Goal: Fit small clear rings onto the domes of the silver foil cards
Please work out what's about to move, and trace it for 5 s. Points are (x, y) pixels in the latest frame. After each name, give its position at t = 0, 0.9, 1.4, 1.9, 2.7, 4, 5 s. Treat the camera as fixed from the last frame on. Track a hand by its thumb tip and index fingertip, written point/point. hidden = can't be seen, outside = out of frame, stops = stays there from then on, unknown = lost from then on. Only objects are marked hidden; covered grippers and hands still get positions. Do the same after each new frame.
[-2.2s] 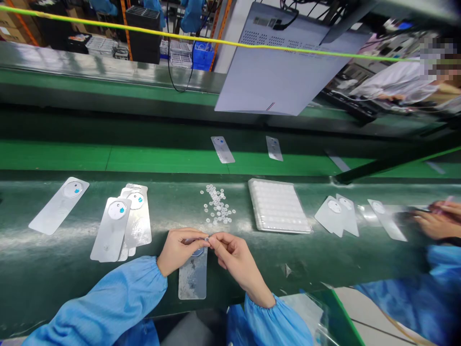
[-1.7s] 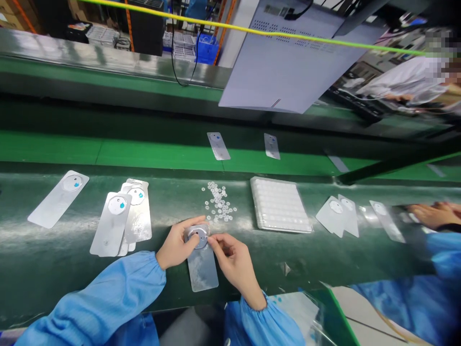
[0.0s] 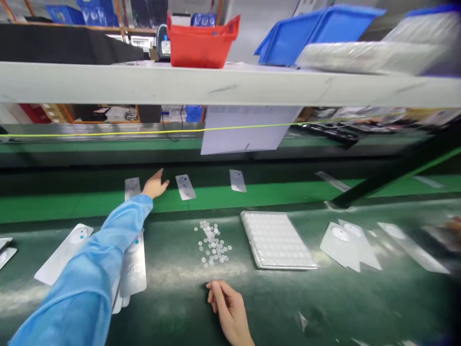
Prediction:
silver foil card: (185, 186) (182, 291) (182, 299) (187, 300) (189, 306) (199, 305) (336, 247)
silver foil card: (238, 181) (238, 181) (238, 181) (238, 181) (238, 181) (238, 181) (179, 179)
right hand: (213, 284)/(205, 294) (192, 293)/(193, 313) (198, 282)/(187, 271) (194, 277)/(189, 278) (201, 289)/(189, 278) outside (274, 268)/(265, 259)

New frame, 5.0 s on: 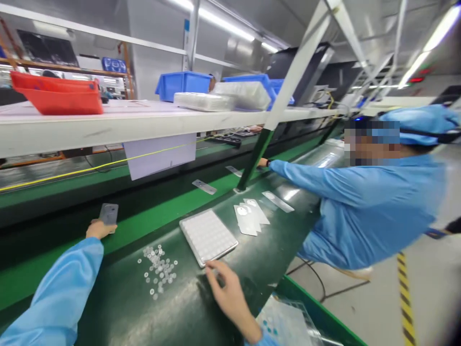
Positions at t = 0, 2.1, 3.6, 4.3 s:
silver foil card: (108, 217) outside outside outside
left hand: (124, 220)/(113, 218) (135, 321)/(138, 292) (140, 326)/(146, 323) (145, 334)/(149, 326)
right hand: (207, 268)/(203, 263) (264, 309)/(262, 298) (138, 320)/(144, 333) (135, 329)/(146, 338)

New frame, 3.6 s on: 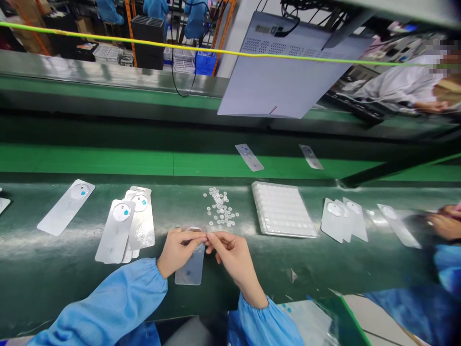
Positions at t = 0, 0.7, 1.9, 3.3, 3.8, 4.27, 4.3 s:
silver foil card: (190, 259) (190, 263) (195, 255) (162, 139) (105, 146) stops
silver foil card: (249, 157) (249, 157) (249, 157) (249, 157) (255, 142) (202, 242) (200, 243)
left hand: (203, 237)/(208, 238) (208, 245)/(212, 241) (204, 248)/(208, 225) (174, 141)/(162, 123) (220, 144)/(212, 134) (197, 221)/(197, 206) (196, 221)/(196, 207)
right hand: (208, 234)/(205, 243) (208, 239)/(208, 247) (203, 236)/(202, 242) (211, 243)/(201, 254) (219, 237)/(210, 241) (201, 253)/(195, 270) (201, 253)/(194, 268)

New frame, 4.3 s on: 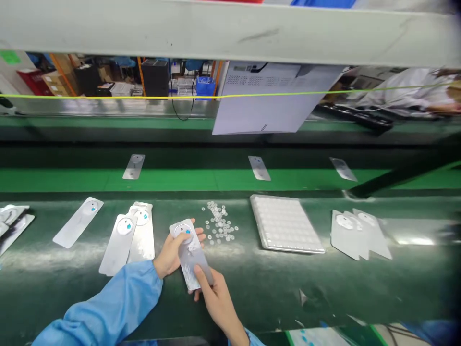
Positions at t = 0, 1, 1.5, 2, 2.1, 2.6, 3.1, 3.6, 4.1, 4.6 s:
silver foil card: (191, 253) (186, 273) (188, 273) (193, 266) (194, 266) (193, 268) (202, 266) (357, 235) (352, 234) (352, 234)
silver foil card: (259, 168) (259, 168) (259, 168) (259, 168) (259, 168) (259, 168) (259, 168) (259, 168) (259, 168) (191, 165)
left hand: (193, 234)/(194, 221) (194, 248)/(198, 252) (195, 240)/(208, 246) (199, 241)/(205, 237) (201, 244)/(203, 236) (205, 259)/(201, 247) (191, 238)/(194, 244) (199, 248)/(198, 255) (207, 254)/(201, 260) (209, 258)/(212, 258)
right hand: (198, 266)/(191, 283) (203, 257)/(196, 253) (230, 253)/(230, 260) (312, 310)/(316, 303) (266, 288)/(267, 282) (198, 271)/(208, 295) (207, 268)/(214, 289) (365, 233)/(375, 237) (210, 183)/(214, 180) (196, 168)/(201, 164)

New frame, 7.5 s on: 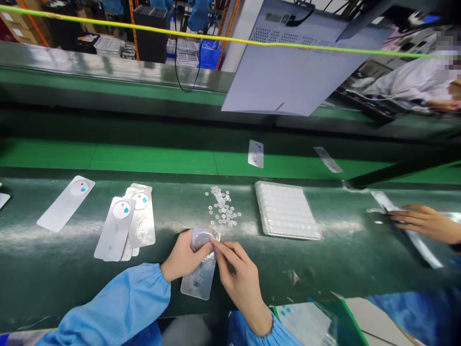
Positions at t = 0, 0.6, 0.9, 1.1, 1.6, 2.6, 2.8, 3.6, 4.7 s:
left hand: (213, 243)/(213, 234) (208, 237)/(215, 233) (210, 237)/(216, 232) (208, 233)/(213, 227) (220, 246)/(215, 249) (207, 234)/(212, 235) (207, 234)/(212, 234) (207, 233)/(210, 223) (217, 247)/(218, 242)
right hand: (220, 252)/(209, 241) (219, 247)/(211, 243) (218, 243)/(214, 246) (242, 246)/(238, 250) (229, 257)/(218, 247) (313, 287)/(310, 281) (339, 305)/(333, 299) (228, 235)/(224, 239) (218, 243)/(216, 251)

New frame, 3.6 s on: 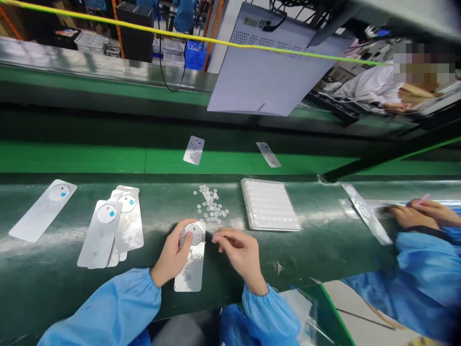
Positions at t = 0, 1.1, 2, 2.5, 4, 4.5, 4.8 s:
silver foil card: (191, 257) (191, 259) (195, 257) (196, 261) (165, 149) stops
silver foil card: (194, 150) (194, 150) (194, 150) (194, 150) (198, 230) (184, 249) (182, 250)
small clear ring: (213, 236) (205, 240) (201, 236) (201, 241) hidden hidden hidden
left hand: (196, 233)/(199, 222) (206, 245)/(207, 240) (201, 243)/(182, 210) (202, 246)/(185, 212) (197, 227)/(188, 221) (193, 230)/(188, 215) (193, 228)/(191, 218)
right hand: (216, 233)/(212, 237) (207, 242)/(205, 249) (202, 238)/(201, 244) (200, 238)/(210, 252) (194, 238)/(189, 247) (210, 239)/(200, 240) (202, 235)/(189, 227)

